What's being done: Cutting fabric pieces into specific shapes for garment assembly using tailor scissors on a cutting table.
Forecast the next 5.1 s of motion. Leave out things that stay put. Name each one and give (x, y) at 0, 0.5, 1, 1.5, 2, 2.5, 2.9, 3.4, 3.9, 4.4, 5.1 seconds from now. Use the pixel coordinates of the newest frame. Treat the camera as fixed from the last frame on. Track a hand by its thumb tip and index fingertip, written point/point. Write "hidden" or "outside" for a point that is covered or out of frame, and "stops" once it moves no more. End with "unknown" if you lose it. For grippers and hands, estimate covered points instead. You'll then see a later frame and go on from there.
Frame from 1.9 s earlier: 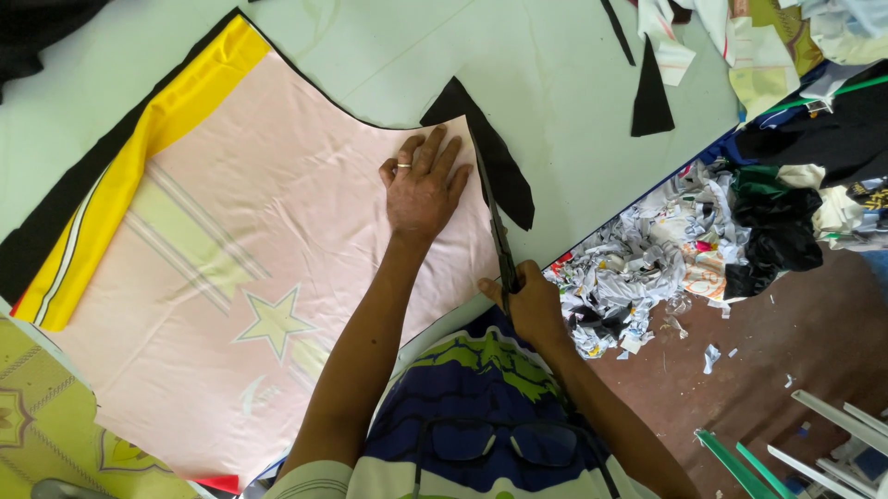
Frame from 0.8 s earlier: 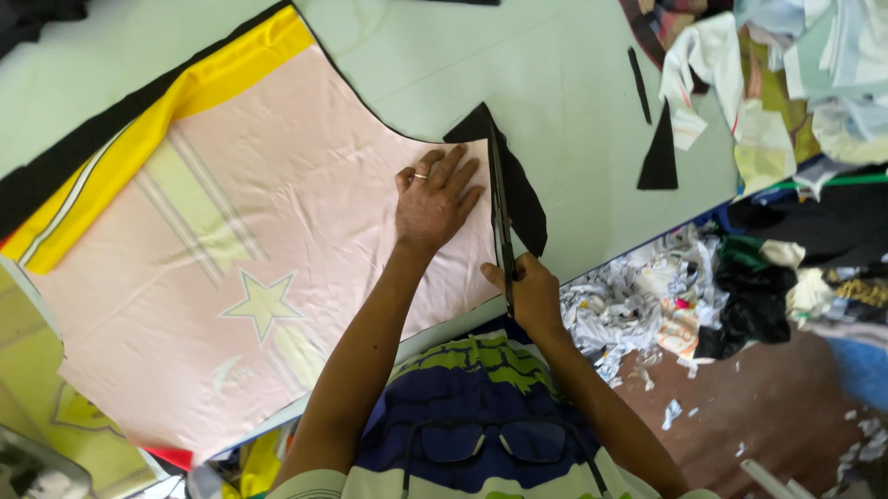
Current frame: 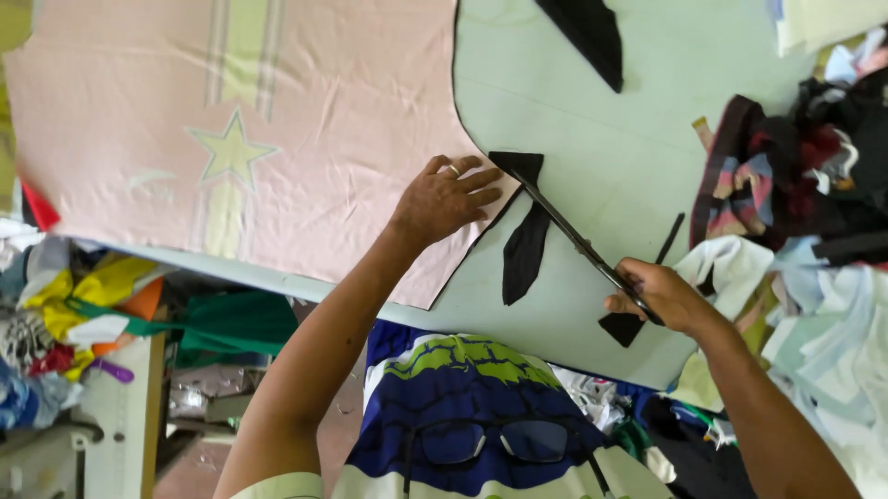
black tailor scissors: (584, 248) (584, 230) (573, 218) (573, 215) (572, 215) (583, 218) (596, 217) (573, 213) (567, 213) (601, 214) (648, 209)
long black fabric offcut: (526, 244) (526, 244) (526, 244) (526, 244) (526, 244) (526, 244) (526, 244) (526, 244) (526, 244) (529, 222) (589, 180)
left hand: (483, 216)/(500, 193) (487, 213)/(500, 194) (488, 214)/(501, 195) (484, 218)/(504, 195) (485, 218)/(504, 196) (481, 215)/(501, 197) (478, 207)/(503, 195) (481, 218)/(498, 200) (480, 218)/(499, 200) (492, 213)/(501, 198) (504, 203)/(518, 199)
right hand: (597, 306)/(618, 299) (604, 282)/(641, 271) (585, 275)/(624, 250) (578, 272)/(622, 247) (576, 269)/(616, 251) (595, 278)/(632, 255) (609, 275)/(649, 242) (576, 271)/(618, 246) (570, 276)/(611, 250) (600, 269)/(640, 259) (554, 190)/(539, 159)

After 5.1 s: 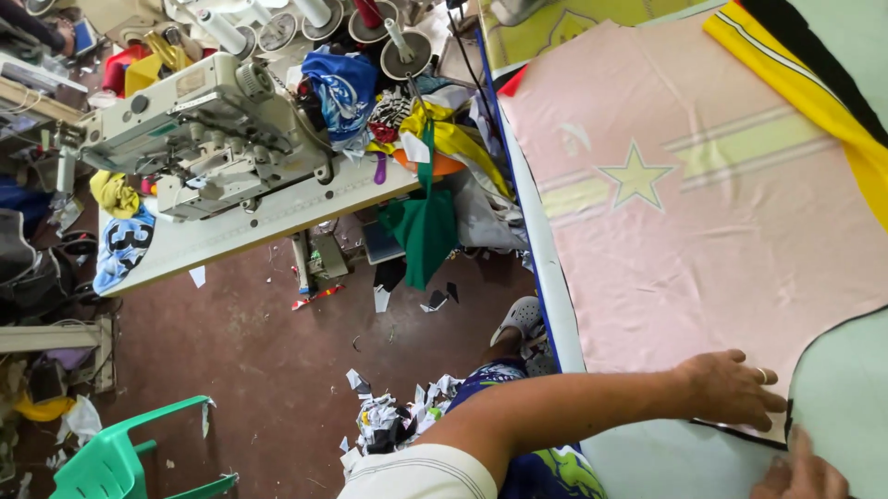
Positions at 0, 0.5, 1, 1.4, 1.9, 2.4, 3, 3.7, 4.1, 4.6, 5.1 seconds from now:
pink star-print fabric panel with yellow band: (701, 194) (671, 204) (705, 192) (709, 179) (708, 166) (731, 160) (706, 162) (692, 179) (698, 174) (719, 173) (706, 164)
left hand: (745, 422)/(754, 433) (728, 425)/(726, 418) (735, 417)/(728, 409) (737, 332)/(725, 338) (724, 278)/(709, 286) (751, 295)/(733, 302) (656, 370)/(673, 367) (658, 302)/(671, 297) (819, 134)/(842, 106) (741, 75)/(744, 58) outside
right hand: (784, 467)/(808, 437) (780, 483)/(791, 481) (754, 428)/(780, 442) (754, 427)/(770, 439) (742, 360)/(752, 378) (692, 400)/(698, 405) (714, 435)/(727, 432) (691, 407)/(753, 408) (714, 405)/(773, 426) (745, 402)/(798, 441) (781, 409)/(803, 439)

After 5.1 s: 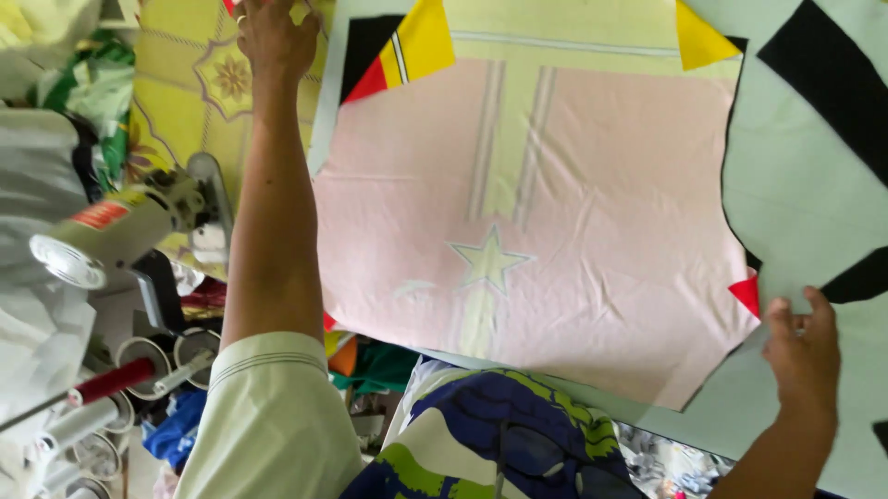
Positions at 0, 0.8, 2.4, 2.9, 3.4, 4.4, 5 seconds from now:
crumpled pink star-print fabric panel: outside outside hidden hidden outside outside (252, 32)
left hand: (316, 11)/outside outside unknown
right hand: (782, 302)/(811, 288) (803, 294)/(811, 288) (791, 301)/(814, 299) (790, 310)/(817, 304) (785, 308)/(813, 307) (774, 303)/(809, 306) (775, 304)/(809, 308)

